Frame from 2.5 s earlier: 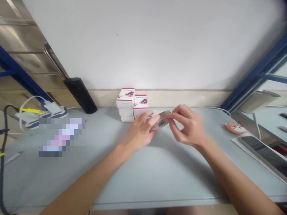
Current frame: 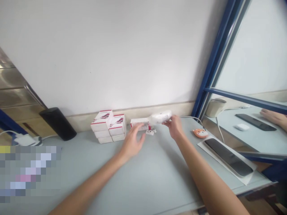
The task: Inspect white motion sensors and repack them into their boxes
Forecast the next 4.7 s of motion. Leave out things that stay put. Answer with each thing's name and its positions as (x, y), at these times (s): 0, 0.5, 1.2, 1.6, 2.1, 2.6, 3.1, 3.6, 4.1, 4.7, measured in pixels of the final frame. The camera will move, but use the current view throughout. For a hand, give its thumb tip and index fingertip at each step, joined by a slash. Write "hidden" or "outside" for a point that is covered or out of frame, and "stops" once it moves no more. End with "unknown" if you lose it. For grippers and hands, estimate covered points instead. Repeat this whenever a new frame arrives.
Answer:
white motion sensor: (161, 117) (136, 143) (136, 144) (135, 142) (135, 144) (139, 148) (143, 150) (139, 148) stops
clear plastic bag: (161, 117) (140, 133) (142, 114) (139, 114) stops
left hand: (143, 134)/(144, 125) (133, 140)/(142, 142) (136, 142)/(139, 139) (132, 137)/(140, 137) (131, 141)/(139, 139) (136, 141)/(142, 145) (138, 144)/(144, 149) (136, 143)/(143, 144) (134, 141)/(141, 143) (134, 141)/(141, 144)
right hand: (168, 116)/(168, 115) (141, 124)/(145, 129) (147, 115)/(148, 107) (144, 115)/(141, 115) (139, 128)/(138, 137) (168, 108)/(167, 113) (181, 107)/(181, 112) (174, 113)/(172, 114) (165, 114)/(163, 115) (170, 112)/(170, 113)

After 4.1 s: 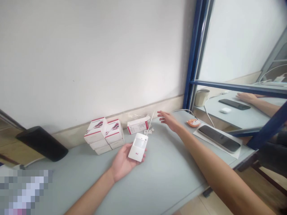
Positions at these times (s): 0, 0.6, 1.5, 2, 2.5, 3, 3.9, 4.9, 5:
left hand: (135, 145)/(142, 144) (135, 144)/(143, 145) (136, 144)/(142, 147) (134, 144)/(142, 147) (134, 144)/(142, 147) (134, 144)/(142, 147) (133, 145)/(140, 149) stops
right hand: (160, 111)/(158, 113) (164, 109)/(164, 110) (160, 110)/(162, 112) (163, 109)/(166, 110) (160, 113)/(160, 113) (155, 120)/(155, 120) (156, 121)/(156, 122) (153, 130)/(153, 132) (153, 131)/(153, 132)

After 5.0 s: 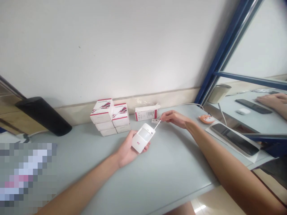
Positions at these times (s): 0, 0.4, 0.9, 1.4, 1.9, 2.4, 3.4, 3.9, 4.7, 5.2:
clear plastic bag: (144, 102) (144, 102) (144, 102) (144, 102) (144, 102) (144, 102) (143, 102) (161, 112) (164, 122) (163, 120)
right hand: (163, 120)/(163, 122) (156, 131)/(155, 131) (155, 131)/(155, 131) (155, 130)/(154, 131) (155, 130)/(154, 130) (152, 112)/(149, 112) (149, 101)/(145, 101) (172, 108)/(168, 107) (170, 111)/(169, 115) (170, 112)/(169, 115)

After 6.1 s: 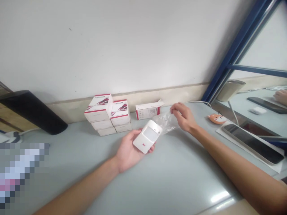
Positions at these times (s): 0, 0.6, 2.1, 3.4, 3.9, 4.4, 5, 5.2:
white motion sensor: (148, 137) (149, 137) (149, 137) (149, 139) (149, 139) (148, 139) (142, 130) (144, 130)
clear plastic bag: (166, 122) (166, 122) (155, 116) (160, 119) (160, 118) (157, 116) (143, 111) (142, 112)
left hand: (143, 130)/(151, 131) (145, 131)/(153, 131) (144, 130)/(152, 131) (147, 133)/(154, 133) (148, 132)/(155, 132) (146, 131)/(153, 131) (142, 131)/(139, 125) (143, 135)/(140, 124)
right hand: (174, 111)/(173, 115) (175, 109)/(174, 113) (196, 98)/(191, 95) (259, 155)/(261, 144) (241, 142)/(247, 128) unknown

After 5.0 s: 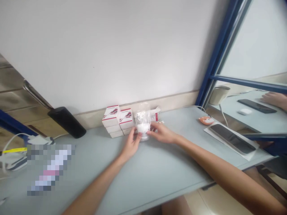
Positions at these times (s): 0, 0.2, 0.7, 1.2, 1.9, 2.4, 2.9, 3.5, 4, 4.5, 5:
white motion sensor: (143, 131) (144, 131) (145, 130) (146, 132) (147, 133) (132, 126) (136, 130) (141, 131) (142, 133) (139, 130) (139, 132)
clear plastic bag: (143, 117) (142, 117) (144, 122) (145, 129) (147, 131) (132, 126) (135, 129) (141, 131) (142, 133) (138, 130) (138, 132)
left hand: (143, 131)/(140, 127) (143, 135)/(142, 126) (142, 133)/(143, 127) (147, 138)/(147, 131) (147, 138)/(146, 129) (135, 127)/(135, 123) (136, 130)/(136, 124) (139, 137)/(133, 127) (141, 131)/(142, 148) (138, 135)/(132, 148) unknown
right hand: (146, 131)/(145, 128) (148, 133)/(149, 131) (149, 132)/(149, 131) (148, 142)/(148, 134) (150, 143)/(146, 136) (149, 130)/(146, 125) (145, 128)/(146, 132) (152, 128)/(154, 125) (150, 122)/(154, 126) (152, 121)/(153, 124) (154, 131)/(138, 127)

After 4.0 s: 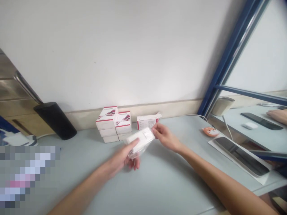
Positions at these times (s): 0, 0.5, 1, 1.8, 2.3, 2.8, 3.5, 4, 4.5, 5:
white and red cardboard box: (148, 122) (148, 122) (148, 122) (154, 114) (138, 139) (141, 140) (138, 136) (123, 128) (127, 130) (132, 133)
white motion sensor: (140, 141) (137, 138) (138, 140) (175, 110) (153, 123) (149, 126) (148, 139) (147, 150) (147, 149) (163, 124)
clear plastic bag: (140, 142) (136, 138) (137, 140) (175, 110) (154, 119) (150, 124) (145, 139) (141, 150) (143, 149) (162, 123)
left hand: (139, 139)/(139, 160) (136, 144)/(127, 160) unknown
right hand: (151, 129)/(154, 134) (154, 128)/(154, 131) (155, 141)/(137, 133) (171, 112)/(172, 107) (150, 137)/(152, 127) (150, 139)/(146, 138) (150, 131)/(151, 124) (143, 157)/(135, 148) (146, 157)/(141, 143) (155, 127)/(159, 114)

